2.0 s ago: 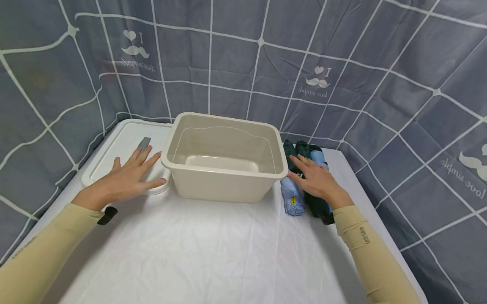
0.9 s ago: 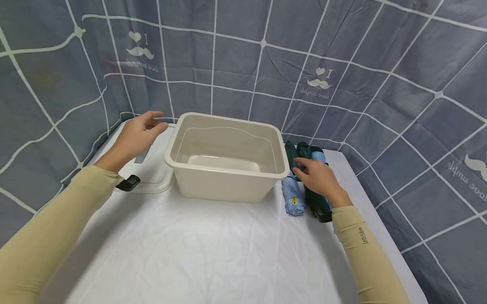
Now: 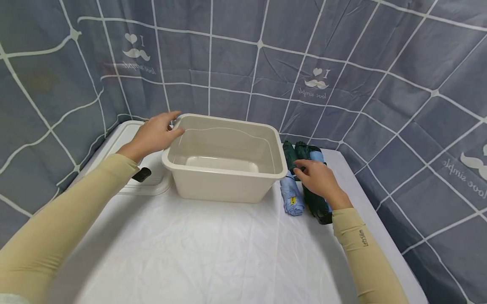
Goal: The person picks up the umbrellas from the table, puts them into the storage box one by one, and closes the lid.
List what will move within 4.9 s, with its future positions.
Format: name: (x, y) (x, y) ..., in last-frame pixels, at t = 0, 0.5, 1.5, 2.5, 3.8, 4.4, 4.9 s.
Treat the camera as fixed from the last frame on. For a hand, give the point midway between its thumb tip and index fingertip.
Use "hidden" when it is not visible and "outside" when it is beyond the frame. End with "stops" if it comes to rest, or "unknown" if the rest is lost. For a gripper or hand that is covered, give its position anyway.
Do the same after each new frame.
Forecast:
right hand: (292, 167) (297, 163) (295, 156) (287, 171) (286, 180) (288, 182) (288, 183)

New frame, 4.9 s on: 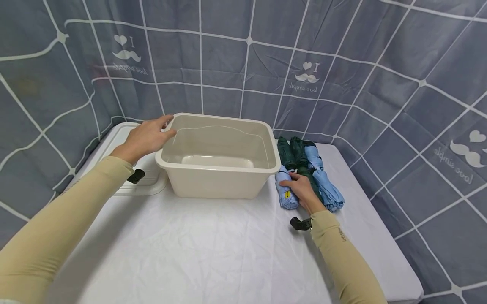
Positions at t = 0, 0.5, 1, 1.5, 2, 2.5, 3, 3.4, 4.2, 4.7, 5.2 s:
light blue folded umbrella with yellow tag: (286, 189) (285, 190) (285, 188) (285, 187) (284, 191) (282, 192) (284, 187) (291, 175) (301, 145) (297, 124) (284, 109)
right hand: (283, 177) (282, 179) (282, 178) (283, 177) (281, 179) (281, 180) (282, 175) (290, 165) (299, 133) (294, 113) (278, 99)

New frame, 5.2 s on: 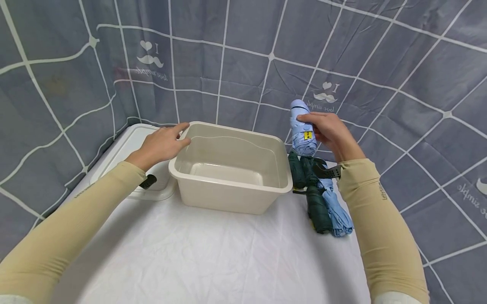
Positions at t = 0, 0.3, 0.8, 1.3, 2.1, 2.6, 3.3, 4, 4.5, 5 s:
light blue folded umbrella with yellow tag: (303, 128) (290, 124) (261, 124) (234, 135) (214, 158) (206, 166) (195, 172) (199, 170) stops
right hand: (298, 117) (283, 115) (254, 115) (227, 128) (204, 152) (198, 163) (189, 171) (195, 164) (203, 150) (216, 140)

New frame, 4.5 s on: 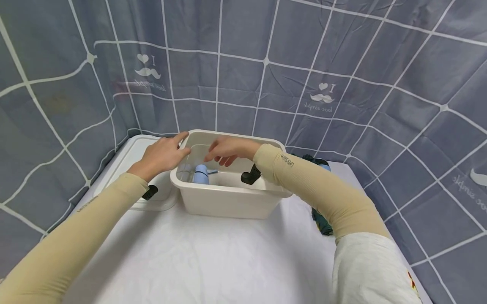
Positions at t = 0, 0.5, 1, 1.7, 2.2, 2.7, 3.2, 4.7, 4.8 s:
right hand: (203, 157) (215, 146) (241, 141) (276, 136) (292, 138) (303, 142) (314, 151) (325, 186) (324, 187)

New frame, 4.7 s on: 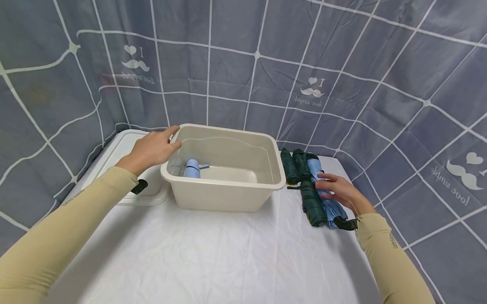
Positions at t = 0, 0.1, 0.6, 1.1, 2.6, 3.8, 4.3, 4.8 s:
right hand: (315, 179) (314, 180) (311, 180) (309, 180) (305, 188) (301, 190) stops

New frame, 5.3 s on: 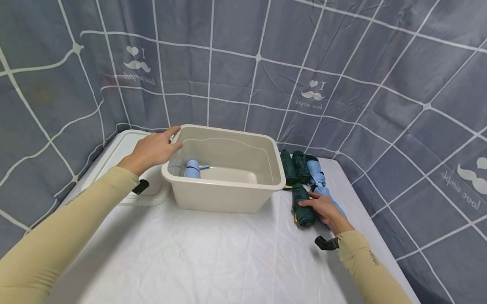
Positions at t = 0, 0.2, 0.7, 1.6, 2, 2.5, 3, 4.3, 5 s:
dark green folded umbrella: (303, 205) (301, 207) (300, 207) (305, 200) (309, 194) (316, 180) (318, 165) (280, 130) (247, 137)
right hand: (300, 198) (298, 199) (298, 197) (304, 190) (309, 183) (316, 169) (317, 153) (276, 118) (242, 126)

